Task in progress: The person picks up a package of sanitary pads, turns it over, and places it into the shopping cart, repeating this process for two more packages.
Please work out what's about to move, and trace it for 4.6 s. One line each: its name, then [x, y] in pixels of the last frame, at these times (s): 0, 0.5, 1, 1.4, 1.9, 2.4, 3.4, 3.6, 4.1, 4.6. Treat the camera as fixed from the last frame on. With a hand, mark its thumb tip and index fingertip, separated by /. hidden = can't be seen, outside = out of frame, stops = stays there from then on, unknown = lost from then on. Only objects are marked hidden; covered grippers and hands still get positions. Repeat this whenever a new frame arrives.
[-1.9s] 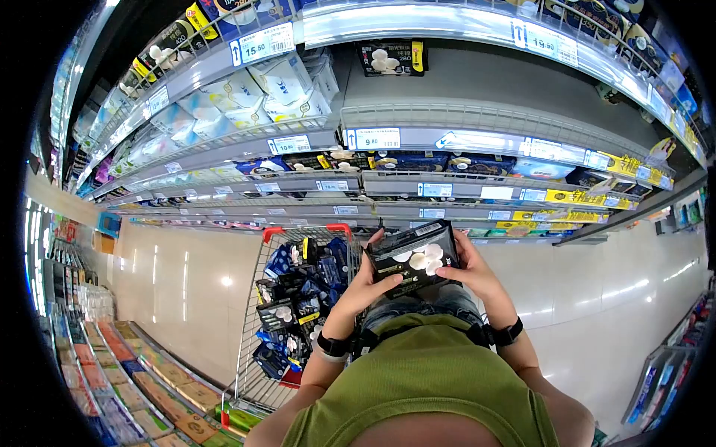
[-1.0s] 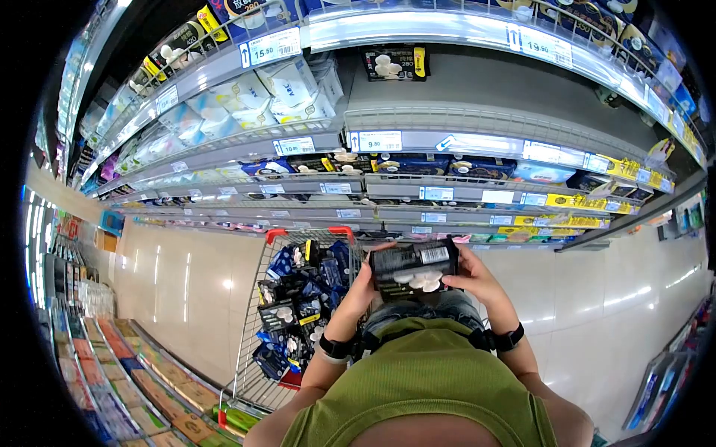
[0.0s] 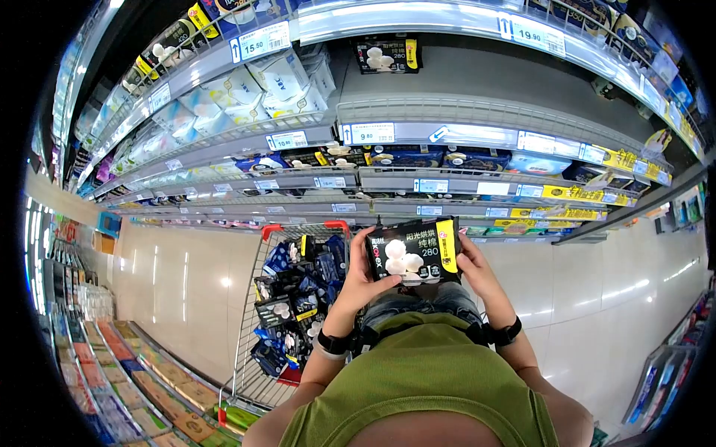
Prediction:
black sanitary pad package with yellow stripe: [413, 253] [410, 251] [379, 243] [376, 252] [399, 218] [398, 81] [390, 74] [390, 71] [391, 66] [386, 72]
left hand: [401, 276]/[374, 225] [396, 273]/[370, 225] [370, 267]/[339, 231] [369, 273]/[336, 242] [380, 234]/[357, 200] [382, 89]/[340, 46] [368, 71]/[348, 53] [366, 68]/[343, 49] [309, 278]/[298, 264] [319, 348]/[312, 351]
right hand: [455, 250]/[450, 229] [449, 250]/[446, 230] [410, 238]/[407, 219] [403, 236]/[401, 224] [430, 204]/[430, 192] [438, 80]/[445, 59] [407, 76]/[423, 58] [409, 75]/[433, 54] [406, 77]/[431, 43] [329, 184]/[324, 182]

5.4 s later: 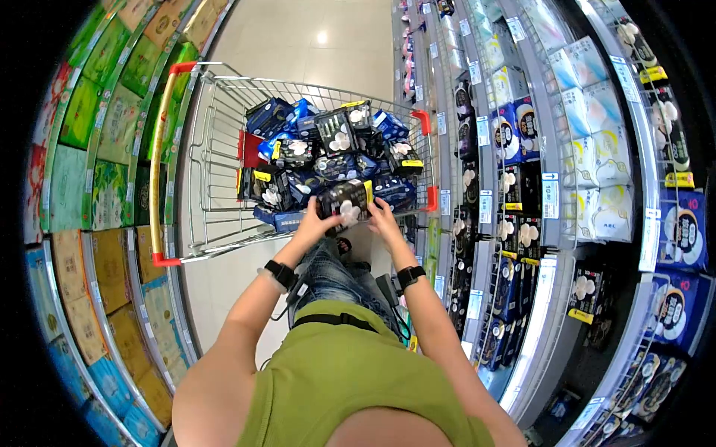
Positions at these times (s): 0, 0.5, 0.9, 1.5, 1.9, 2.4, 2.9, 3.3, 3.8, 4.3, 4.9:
black sanitary pad package with yellow stripe: [345, 203] [426, 283] [449, 317] [520, 370] [483, 345] [498, 333] [505, 332] [505, 345] [502, 351] [488, 365] [495, 348]
left hand: [339, 215]/[322, 196] [422, 272]/[419, 247] [451, 307]/[449, 281] [524, 335]/[518, 325] [484, 299]/[469, 305] [490, 275]/[480, 290] [493, 294]/[490, 268] [462, 335]/[500, 282] [454, 339]/[497, 303] [455, 365]/[494, 355] [462, 345]/[501, 309]
right hand: [370, 200]/[376, 196] [440, 279]/[436, 272] [453, 313]/[449, 305] [517, 371]/[516, 361] [475, 346]/[468, 336] [485, 340]/[486, 325] [489, 333]/[492, 323] unknown

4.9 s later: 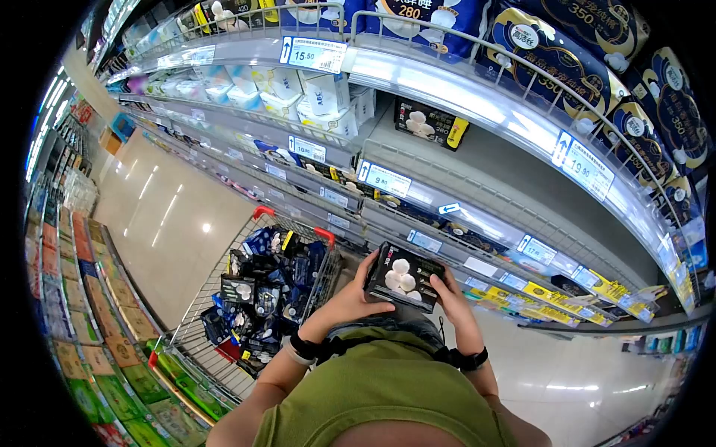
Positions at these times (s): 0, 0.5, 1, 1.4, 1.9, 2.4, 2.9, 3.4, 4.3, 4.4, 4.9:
black sanitary pad package with yellow stripe: [405, 278] [413, 271] [412, 285] [409, 302] [418, 271] [408, 270] [397, 265] [414, 263] [430, 256] [436, 256] [444, 261]
left hand: [393, 304]/[379, 247] [398, 297]/[383, 247] [403, 313]/[391, 248] [398, 321]/[399, 263] [398, 301]/[374, 239] [394, 299]/[373, 240] [380, 281]/[370, 258] [380, 280]/[372, 256] [390, 268]/[385, 253] [396, 268]/[390, 254] [410, 277]/[404, 261]
right hand: [433, 272]/[432, 259] [451, 268]/[441, 251] [435, 272]/[425, 259] [428, 289]/[412, 262] [443, 264]/[441, 254] [447, 268]/[447, 251] [439, 264]/[423, 271] [448, 262]/[428, 271] [453, 251]/[439, 247] [457, 252]/[445, 247] [465, 253]/[450, 250]

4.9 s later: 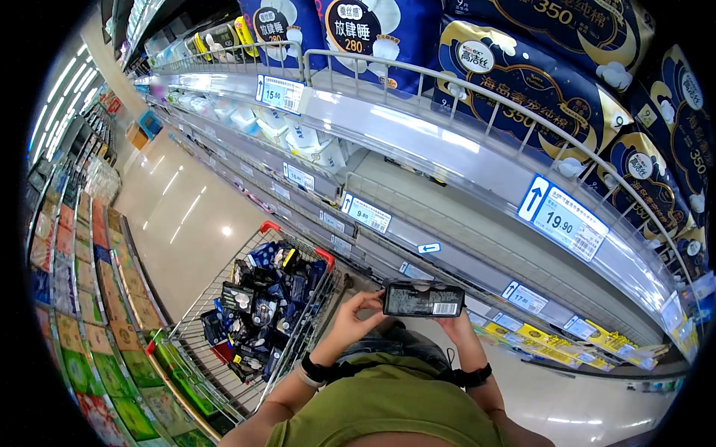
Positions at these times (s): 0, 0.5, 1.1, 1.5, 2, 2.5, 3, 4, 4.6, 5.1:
black sanitary pad package with yellow stripe: [424, 299] [421, 304] [415, 313] [416, 311] [417, 296] [409, 166] [411, 173] [405, 176] stops
left hand: [383, 313]/[380, 296] [376, 318]/[376, 301] [375, 321]/[377, 299] [384, 324]/[385, 289] [372, 314]/[383, 259] [385, 182]/[366, 146] [386, 175]/[364, 142] [281, 362]/[271, 358] [225, 312]/[226, 310] [231, 312]/[240, 312]
right hand: [450, 292]/[436, 288] [444, 296]/[432, 291] [453, 289]/[427, 292] [446, 300]/[433, 293] [436, 312]/[461, 259] [426, 187]/[458, 156] [419, 190]/[460, 156] [403, 214]/[421, 188] [261, 311]/[261, 303] [243, 307]/[239, 286]

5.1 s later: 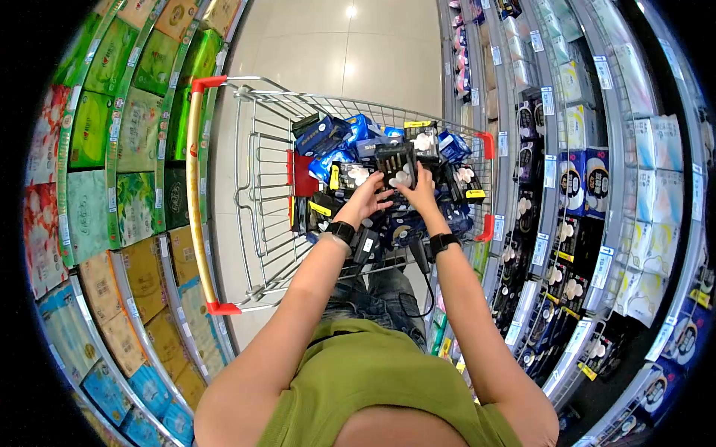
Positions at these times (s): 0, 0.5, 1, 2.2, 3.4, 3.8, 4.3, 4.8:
black sanitary pad package with yellow stripe: [395, 165] [383, 195] [429, 231] [491, 392] [509, 399] stops
left hand: [382, 171]/[378, 169] [365, 180]/[377, 180] [410, 217]/[428, 218] [509, 408]/[509, 393] unknown
right hand: [398, 182]/[418, 158] [414, 205]/[413, 196] [470, 242]/[457, 228] [502, 412]/[502, 399] [505, 428]/[524, 414] [512, 429]/[528, 415] [514, 427]/[526, 412] [519, 429]/[526, 411]

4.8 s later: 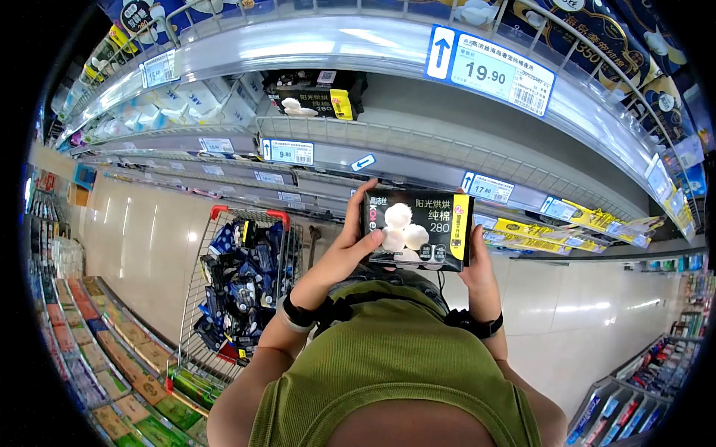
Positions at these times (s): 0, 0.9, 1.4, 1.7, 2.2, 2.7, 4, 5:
black sanitary pad package with yellow stripe: [416, 229] [417, 231] [417, 236] [422, 241] [429, 247] [399, 247] [406, 239] [417, 232]
left hand: [382, 227]/[375, 182] [388, 233]/[375, 182] [391, 240]/[375, 186] [390, 242]/[378, 188] [396, 239]/[383, 185] [392, 245]/[397, 216] [384, 260]/[378, 204] [376, 267]/[368, 191]
right hand: [480, 223]/[455, 199] [457, 239]/[443, 222] [458, 234]/[440, 226] [453, 232]/[433, 223] [436, 231]/[416, 221] [424, 243]/[422, 215] [460, 231]/[450, 205] [424, 262]/[439, 227]

